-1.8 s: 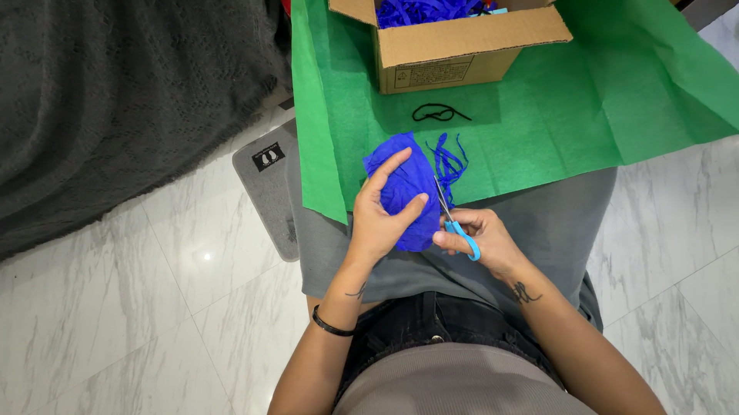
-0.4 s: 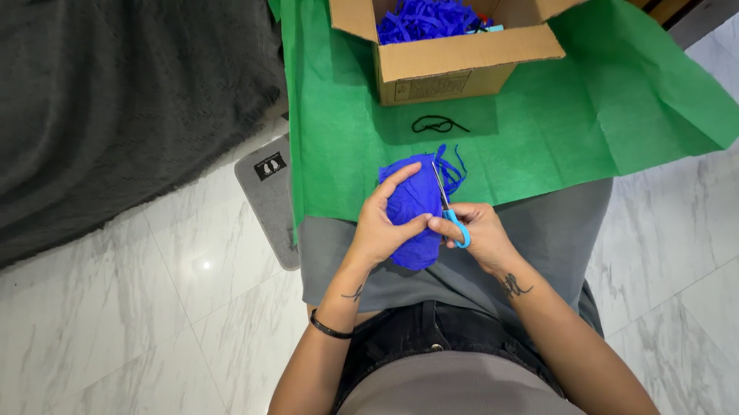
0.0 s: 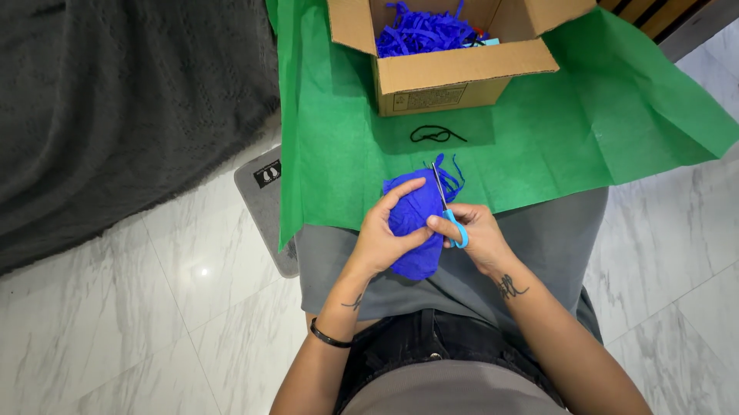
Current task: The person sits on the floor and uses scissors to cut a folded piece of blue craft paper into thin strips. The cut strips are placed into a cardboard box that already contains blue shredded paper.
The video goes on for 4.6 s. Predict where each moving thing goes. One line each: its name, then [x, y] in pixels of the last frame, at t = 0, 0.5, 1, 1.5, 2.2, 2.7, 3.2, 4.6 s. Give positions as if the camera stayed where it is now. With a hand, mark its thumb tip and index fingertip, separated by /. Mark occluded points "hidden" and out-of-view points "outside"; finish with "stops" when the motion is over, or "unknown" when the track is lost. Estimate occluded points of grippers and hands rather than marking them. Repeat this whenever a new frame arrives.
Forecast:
folded blue craft paper: [413, 221] [388, 200] [396, 198] [394, 190] [380, 185] [379, 184] [385, 187] [399, 202]
scissors with light blue handles: [448, 212] [460, 242] [462, 221] [460, 217] [446, 248] [446, 249] [445, 243] [443, 234]
left hand: [430, 231]/[424, 186] [410, 214]/[389, 170] [416, 214]/[409, 190] [426, 218]/[426, 201] [421, 214]/[402, 172] [420, 216]/[403, 173] [421, 214]/[409, 177] [418, 206]/[411, 177]
right hand: [432, 221]/[432, 228] [450, 256]/[442, 260] [434, 232]/[445, 225] [434, 227]/[444, 219] [431, 268]/[426, 259] [430, 269]/[427, 260] [429, 262]/[425, 253] [425, 251]/[430, 251]

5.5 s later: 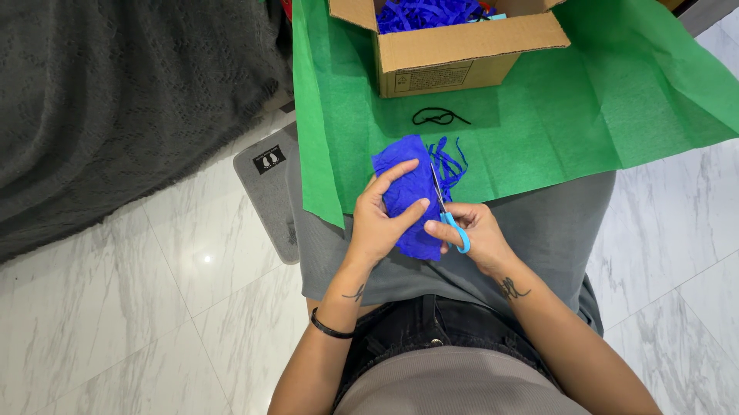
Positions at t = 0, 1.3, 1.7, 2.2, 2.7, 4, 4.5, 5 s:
folded blue craft paper: [409, 196] [420, 204] [393, 188] [385, 178] [385, 176] [406, 192] stops
scissors with light blue handles: [446, 213] [454, 193] [462, 213] [450, 237] [449, 234] [448, 225] stops
left hand: [426, 203]/[415, 163] [430, 215]/[431, 186] [418, 202]/[401, 168] [414, 196]/[398, 158] [416, 196]/[398, 156] [432, 214]/[416, 165] [425, 206]/[408, 158] [423, 199]/[407, 158]
right hand: [429, 228]/[429, 228] [438, 205]/[436, 203] [447, 226]/[438, 222] [433, 258]/[429, 249] [431, 256]/[430, 245] [432, 241]/[429, 233] stops

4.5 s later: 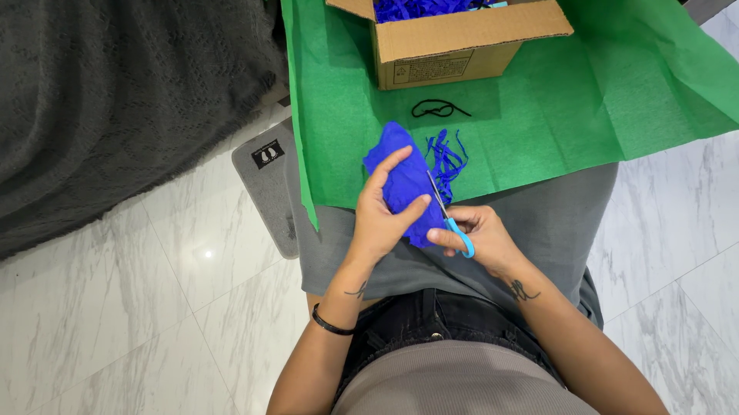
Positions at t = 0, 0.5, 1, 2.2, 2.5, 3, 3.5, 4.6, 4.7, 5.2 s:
folded blue craft paper: [405, 184] [405, 182] [414, 190] [420, 199] [425, 204] [406, 176] [384, 158] [387, 159] [392, 162] [403, 169]
scissors with light blue handles: [448, 219] [448, 218] [448, 210] [449, 195] [457, 188] [462, 194] [447, 232] [447, 225] [447, 224] [448, 219]
left hand: [426, 200]/[408, 151] [424, 193]/[407, 151] [426, 196]/[410, 152] [434, 206]/[422, 155] [438, 210]/[431, 159] [422, 197]/[412, 161] [415, 189]/[381, 132] [415, 190]/[380, 131] [419, 194]/[386, 133] [429, 201]/[400, 139]
right hand: [431, 236]/[428, 229] [432, 233]/[434, 228] [431, 226]/[430, 221] [434, 207]/[430, 204] [438, 197]/[435, 198] [445, 205]/[440, 204] [431, 251]/[428, 245] [434, 245]/[428, 239] [434, 241]/[428, 236] [431, 235]/[430, 231]

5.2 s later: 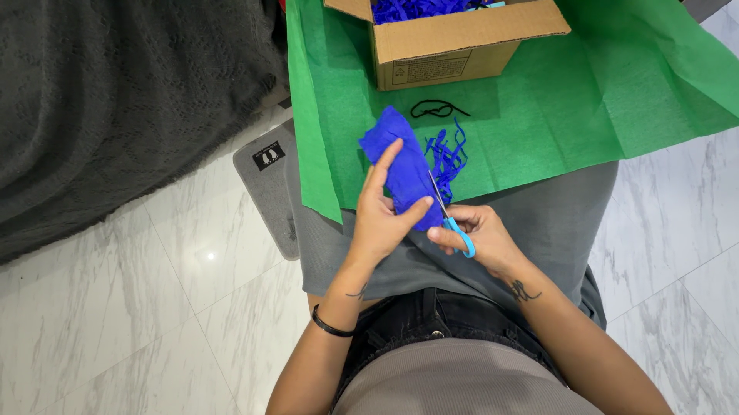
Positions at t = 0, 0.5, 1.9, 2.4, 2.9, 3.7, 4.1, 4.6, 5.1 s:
folded blue craft paper: [403, 169] [409, 174] [414, 183] [424, 193] [430, 199] [404, 170] [404, 175] [386, 164] [389, 157]
scissors with light blue handles: [448, 219] [450, 218] [451, 213] [454, 204] [457, 192] [466, 187] [461, 200] [460, 233] [455, 230]
left hand: [429, 201]/[399, 139] [428, 197]/[410, 149] [429, 197]/[416, 152] [435, 205]/[427, 158] [441, 212]/[438, 167] [423, 197]/[417, 173] [427, 194]/[424, 173] [424, 196]/[401, 152] [428, 200]/[408, 152]
right hand: [431, 235]/[430, 231] [433, 234]/[433, 231] [434, 230]/[431, 218] [437, 219]/[436, 214] [440, 204]/[436, 200] [447, 200]/[443, 196] [438, 216]/[440, 200] [441, 254]/[438, 242] [438, 252]/[435, 239]

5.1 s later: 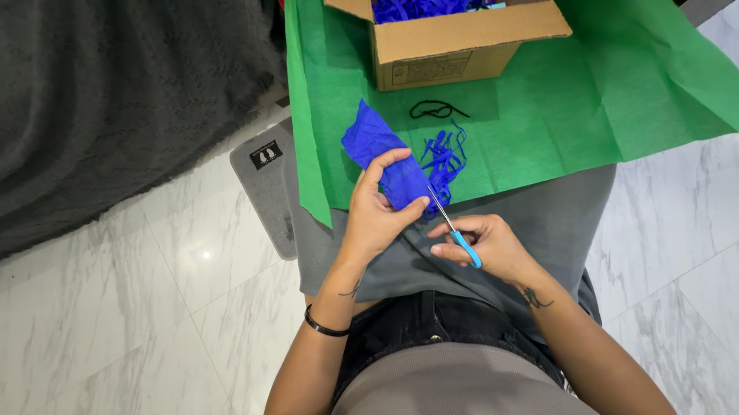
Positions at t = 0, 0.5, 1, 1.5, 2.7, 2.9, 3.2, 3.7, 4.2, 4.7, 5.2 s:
folded blue craft paper: [388, 158] [399, 164] [401, 164] [410, 179] [416, 188] [419, 189] [419, 188] [425, 196] [428, 203] [432, 201] [417, 188]
scissors with light blue handles: [454, 231] [455, 227] [456, 224] [454, 223] [452, 214] [452, 212] [454, 211] [454, 206] [452, 203] [458, 194] [464, 192]
left hand: [427, 201]/[408, 152] [433, 208]/[419, 156] [426, 190]/[419, 154] [431, 201]/[417, 148] [431, 198]/[418, 153] [432, 205]/[416, 149] [433, 201]/[408, 141] [440, 211]/[419, 149] [440, 217]/[421, 151] [445, 225]/[430, 152] [433, 199]/[426, 173]
right hand: [436, 253]/[434, 240] [438, 248]/[433, 234] [437, 246]/[433, 232] [435, 243]/[433, 231] [433, 232]/[431, 219] [436, 230]/[432, 221] [438, 228]/[432, 217] [436, 219]/[430, 210] [435, 217]/[431, 205] [440, 206]/[435, 196] [449, 205]/[442, 198]

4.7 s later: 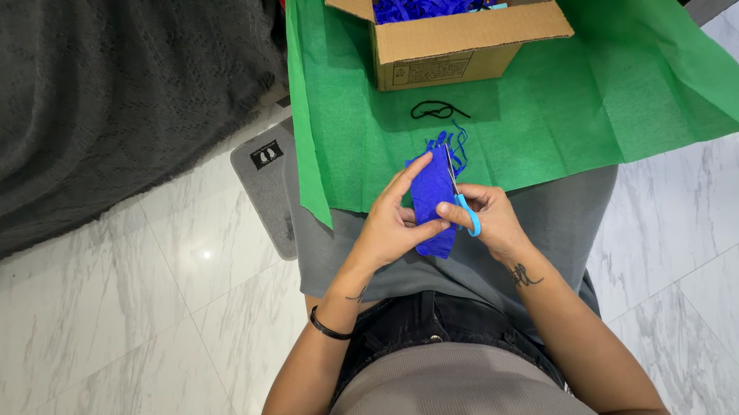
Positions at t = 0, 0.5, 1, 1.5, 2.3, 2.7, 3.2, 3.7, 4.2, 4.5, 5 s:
folded blue craft paper: [432, 202] [417, 189] [397, 167] [395, 165] [395, 168] [402, 171] [406, 174] [416, 183] [414, 175] [409, 169] [417, 167]
scissors with light blue handles: [458, 195] [464, 194] [458, 235] [457, 234] [453, 234] [454, 230] [452, 227] [454, 222] [452, 216] [451, 216] [452, 202]
left hand: [445, 226]/[430, 153] [433, 200]/[426, 174] [425, 198]/[413, 163] [426, 202]/[413, 157] [427, 202]/[412, 157] [430, 207]/[415, 154] [427, 196]/[420, 155] [433, 207]/[424, 156] [428, 199]/[420, 154] [425, 192]/[401, 139] [429, 188]/[409, 137]
right hand: [440, 207]/[435, 197] [449, 206]/[442, 199] [442, 257]/[436, 243] [439, 256]/[434, 243] [435, 256]/[432, 243] [436, 253]/[432, 239] [433, 249]/[430, 237] [434, 240]/[432, 228] [436, 236]/[433, 225] [435, 235]/[434, 225] [436, 221]/[434, 212]

